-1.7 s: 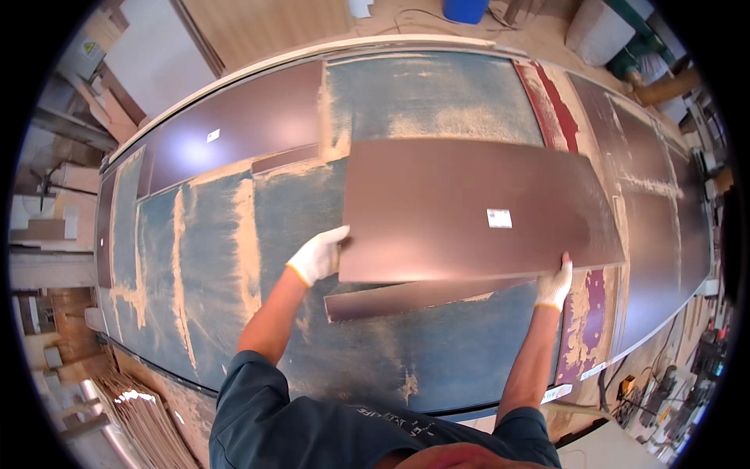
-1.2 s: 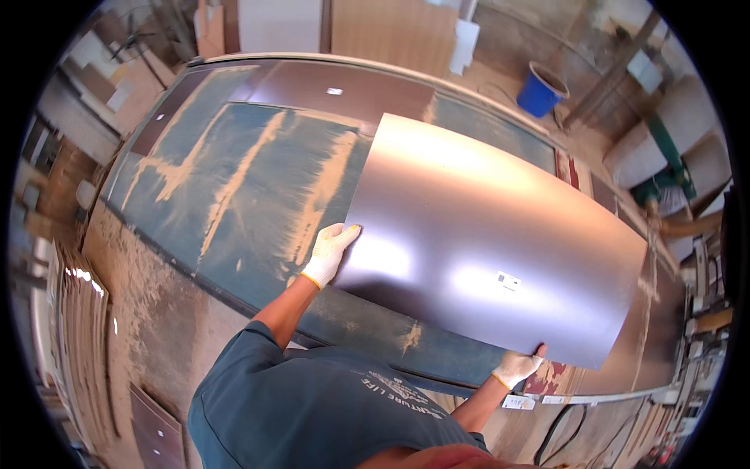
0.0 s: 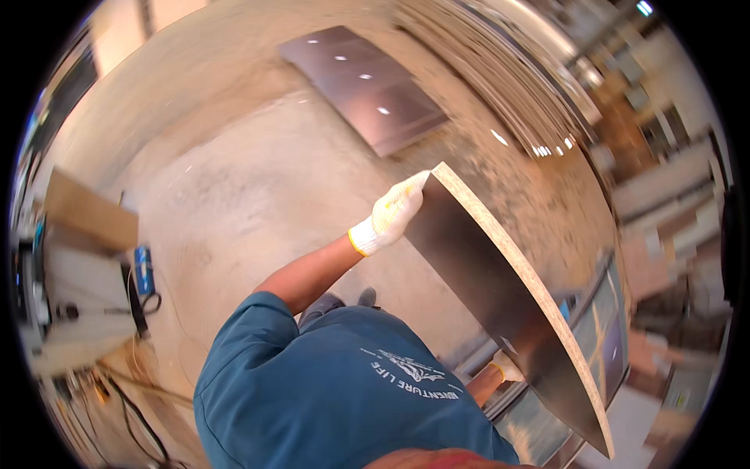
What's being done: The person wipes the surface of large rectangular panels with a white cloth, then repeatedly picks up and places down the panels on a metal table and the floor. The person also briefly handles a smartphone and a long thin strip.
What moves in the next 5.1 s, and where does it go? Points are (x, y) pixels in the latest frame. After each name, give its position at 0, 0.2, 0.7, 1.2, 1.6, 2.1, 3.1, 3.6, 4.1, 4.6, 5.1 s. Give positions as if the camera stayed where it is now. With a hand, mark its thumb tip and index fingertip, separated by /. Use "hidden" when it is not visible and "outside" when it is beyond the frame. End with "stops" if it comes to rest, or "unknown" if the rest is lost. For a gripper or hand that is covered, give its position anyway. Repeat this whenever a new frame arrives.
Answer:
large brown laminated panel: (513, 305) (486, 207) (407, 79) (350, 54) (325, 31) (338, 21) (400, 92) (404, 105) stops
left hand: (413, 189)/(437, 183) (320, 106)/(359, 100) (285, 9)/(286, 14) (266, 14)/(264, 14) (257, 2)/(256, 6) outside (364, 88)/(358, 92) (366, 103)/(355, 105) (328, 98)/(323, 101) (305, 108)/(300, 109) (357, 130)/(357, 130)
right hand: (527, 368)/(526, 355) (531, 284)/(526, 273) (480, 125)/(472, 121) (408, 68)/(403, 65) (379, 61)/(375, 59) (375, 67)/(373, 68) (400, 123)/(396, 131) (399, 138)/(399, 146) (334, 136)/(332, 140) (306, 176)/(307, 181) (339, 207)/(336, 209)

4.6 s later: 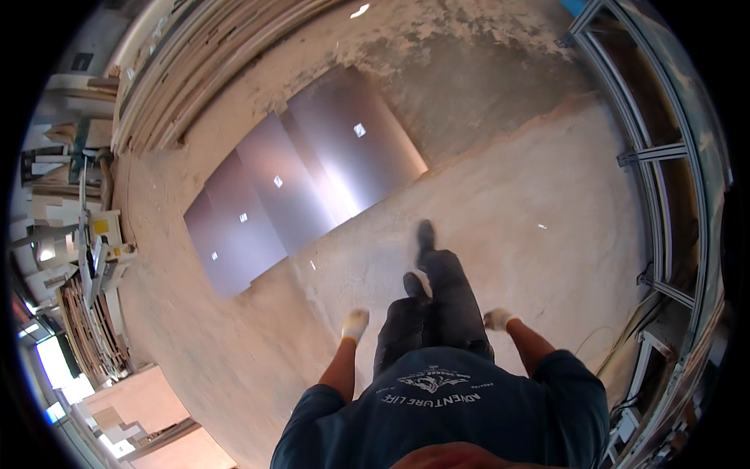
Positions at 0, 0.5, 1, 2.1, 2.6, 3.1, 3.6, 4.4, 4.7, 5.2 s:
long brown laminated panel: hidden hidden hidden hidden hidden hidden (713, 173) (698, 158) (687, 178) (659, 155)
left hand: (365, 314)/(365, 320) (430, 247)/(426, 244) (537, 143)/(532, 144) (701, 122)/(696, 111) unknown
right hand: (482, 326)/(482, 322) (540, 296)/(535, 296) (607, 193)/(603, 189) (718, 220)/(717, 219) (722, 211)/(722, 217) (717, 229)/(713, 236) (719, 256)/(714, 254) (689, 242)/(686, 245) (680, 216)/(674, 220) (605, 156)/(587, 151)

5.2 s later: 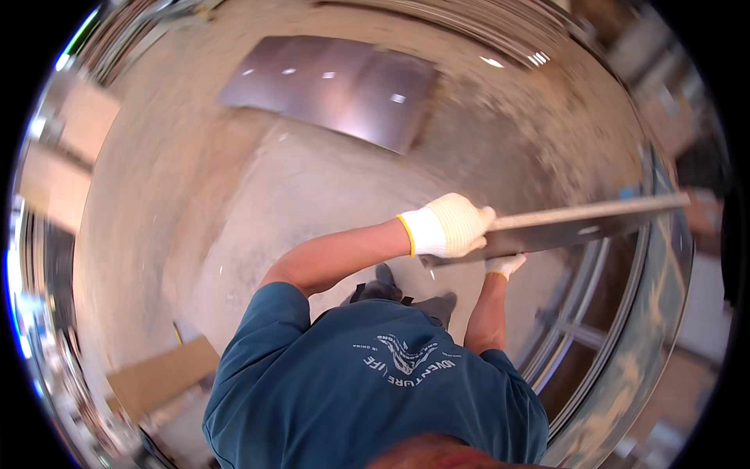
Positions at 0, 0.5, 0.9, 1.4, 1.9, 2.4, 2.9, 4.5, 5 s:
long brown laminated panel: (565, 230) (389, 57) (282, 73) (314, 65) (330, 75) (335, 81) (341, 81) (344, 74) (344, 74)
left hand: (482, 244)/(476, 224) (272, 125)/(265, 127) (238, 119)/(237, 130) (272, 95)/(270, 103) (296, 103)/(294, 107) (309, 97)/(308, 99) (320, 91)/(317, 93) (293, 169)/(289, 173) (407, 163)/(401, 163)
right hand: (529, 247)/(520, 232) (414, 116)/(408, 115) (339, 88)/(342, 100) (347, 90)/(349, 99) (345, 122)/(352, 130) (321, 142)/(319, 152) (324, 141)/(323, 146) (364, 213)/(363, 209) (513, 245)/(511, 241)

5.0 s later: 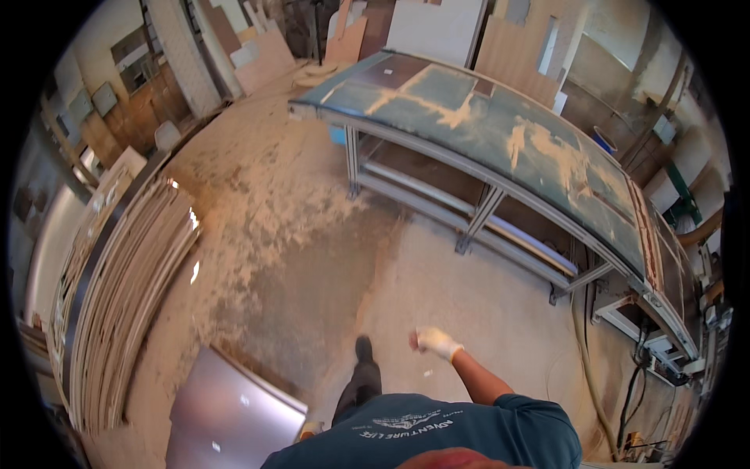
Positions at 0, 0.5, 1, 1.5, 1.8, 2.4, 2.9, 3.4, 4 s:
shorter brown laminated panel: (389, 72) (389, 72) (389, 72) (389, 72) (387, 70) (398, 71) (412, 109) (373, 112) (216, 360)
left hand: (325, 421)/(325, 425) (339, 226)/(339, 228) (346, 156)/(348, 158) (362, 92)/(359, 93) (362, 91)/(358, 86) (372, 89)/(363, 92) (388, 123)/(381, 135) (360, 118)/(350, 119) (263, 414)/(274, 415)
right hand: (417, 339)/(411, 338) (465, 283)/(461, 286) (415, 121)/(414, 123) (399, 106)/(408, 103) (395, 106)/(406, 99) (415, 103)/(421, 106) (453, 129)/(448, 137) (398, 148)/(394, 159) (255, 284)/(264, 287)

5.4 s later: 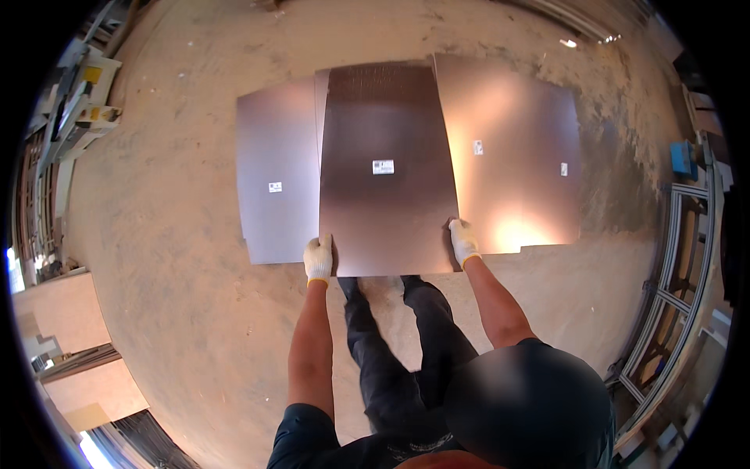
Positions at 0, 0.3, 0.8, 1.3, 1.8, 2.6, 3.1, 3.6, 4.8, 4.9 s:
shorter brown laminated panel: (384, 169) (383, 165) (384, 167) (380, 149) stops
left hand: (327, 233)/(325, 244) (339, 224)/(332, 226) (345, 199)/(336, 197) (425, 335)/(426, 340) (423, 422)/(418, 424) outside outside outside outside outside
right hand: (453, 218)/(451, 223) (433, 219)/(447, 216) (410, 315)/(410, 311) (422, 339)/(423, 331) (420, 423)/(422, 417) outside outside outside outside outside

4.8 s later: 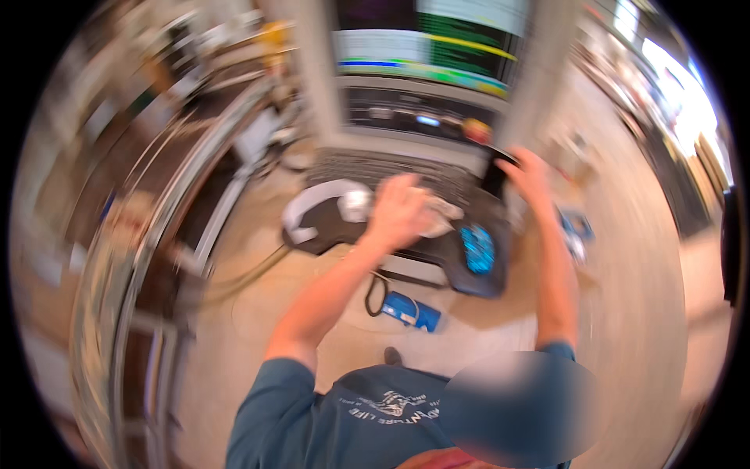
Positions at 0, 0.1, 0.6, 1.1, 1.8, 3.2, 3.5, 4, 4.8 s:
black smartphone: (497, 174) (511, 175) (307, 352) (159, 422) (108, 457) (95, 395) (104, 414) outside outside
long thin brown strip: hidden hidden hidden (110, 279) (110, 279) (120, 292) (117, 316) (100, 403) hidden
left hand: (427, 213)/(425, 192) (433, 217)/(425, 190) (297, 372)/(319, 360) (158, 432)/(157, 412) outside/(102, 446) (92, 397)/(99, 393) (102, 416)/(104, 411) outside outside
right hand: (499, 164)/(508, 160) (523, 172)/(530, 167) (320, 328)/(309, 318) (322, 349)/(329, 345) (139, 381)/(141, 380) (115, 294)/(118, 283) (123, 320)/(119, 310) (99, 403)/(98, 397) unknown

